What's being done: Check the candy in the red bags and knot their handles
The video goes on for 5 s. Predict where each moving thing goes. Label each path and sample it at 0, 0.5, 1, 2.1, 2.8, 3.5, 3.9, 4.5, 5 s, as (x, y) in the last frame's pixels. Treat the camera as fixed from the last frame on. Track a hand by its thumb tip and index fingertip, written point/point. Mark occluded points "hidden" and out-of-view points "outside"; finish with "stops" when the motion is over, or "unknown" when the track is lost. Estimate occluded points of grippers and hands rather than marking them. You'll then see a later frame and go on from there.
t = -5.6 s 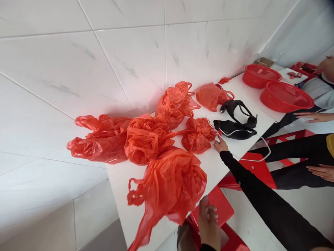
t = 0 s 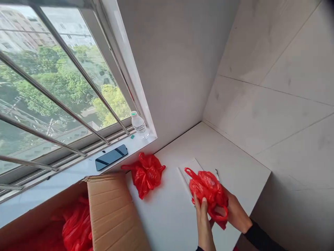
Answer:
red plastic candy bag: (204, 187) (199, 140) (202, 140) (202, 140) (200, 141) (201, 154) (205, 157) (196, 221) (196, 223)
red plastic candy bag: (215, 201) (206, 139) (213, 139) stops
left hand: (200, 196)/(194, 190) (190, 171)/(187, 172) (194, 202)/(190, 195) (213, 248)/(207, 232) (189, 218)/(186, 208) (177, 187)/(174, 180) (195, 226)/(193, 215) (195, 240)/(191, 230) (191, 239)/(186, 227)
right hand: (214, 204)/(209, 189) (201, 142)/(204, 135) (208, 150)/(208, 141) (232, 193)/(229, 185) (202, 148)/(202, 144) (207, 158)/(206, 152) (208, 158)/(207, 155) (212, 225)/(202, 213) (207, 207)/(199, 199)

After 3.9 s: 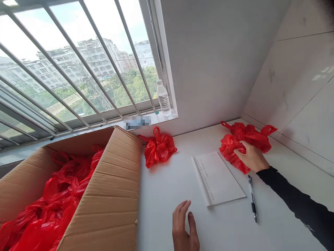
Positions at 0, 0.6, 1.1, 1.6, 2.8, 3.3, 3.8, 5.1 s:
red plastic candy bag: (232, 151) (190, 208) (189, 211) (190, 215) (196, 226) (197, 230) stops
left hand: (188, 213)/(190, 202) (179, 223)/(179, 213) (174, 219)/(175, 205) (200, 238)/(197, 222) (179, 246)/(182, 237) outside (187, 229)/(189, 224) (170, 236)/(170, 232)
right hand: (235, 149)/(235, 146) (207, 220)/(199, 201) (210, 199)/(202, 185) (197, 210)/(192, 201) (207, 196)/(207, 203) (209, 195)/(204, 197) (205, 223)/(198, 201) (231, 199)/(227, 193)

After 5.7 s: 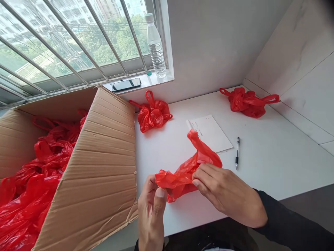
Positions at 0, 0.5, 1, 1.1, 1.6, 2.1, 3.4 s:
red plastic candy bag: (185, 176) (192, 180) (187, 182) (184, 182) (182, 182) (187, 180) (183, 183)
left hand: (161, 186)/(169, 181) (173, 191)/(172, 181) (167, 183)/(168, 182) (164, 187)/(167, 187) (162, 192)/(166, 187) (172, 194)/(162, 179) (167, 185)/(160, 169)
right hand: (197, 180)/(199, 187) (195, 170)/(190, 160) (199, 176)/(195, 176) (195, 175)/(194, 176) (196, 183)/(191, 184) unknown

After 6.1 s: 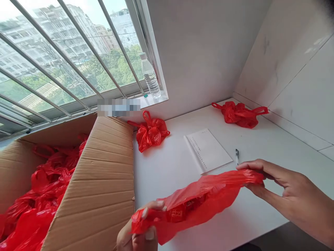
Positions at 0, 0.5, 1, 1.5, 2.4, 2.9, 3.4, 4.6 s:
red plastic candy bag: hidden (203, 224) (193, 220) (193, 221) (190, 219) (188, 213) (188, 208) (187, 199)

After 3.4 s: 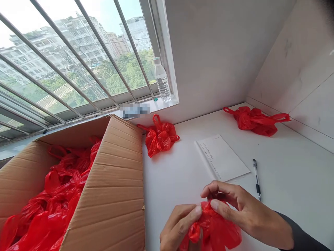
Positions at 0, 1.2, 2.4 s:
red plastic candy bag: (214, 229) (205, 213) (202, 208)
right hand: (212, 203)/(203, 203) (226, 218)/(221, 227) (209, 211)/(202, 194)

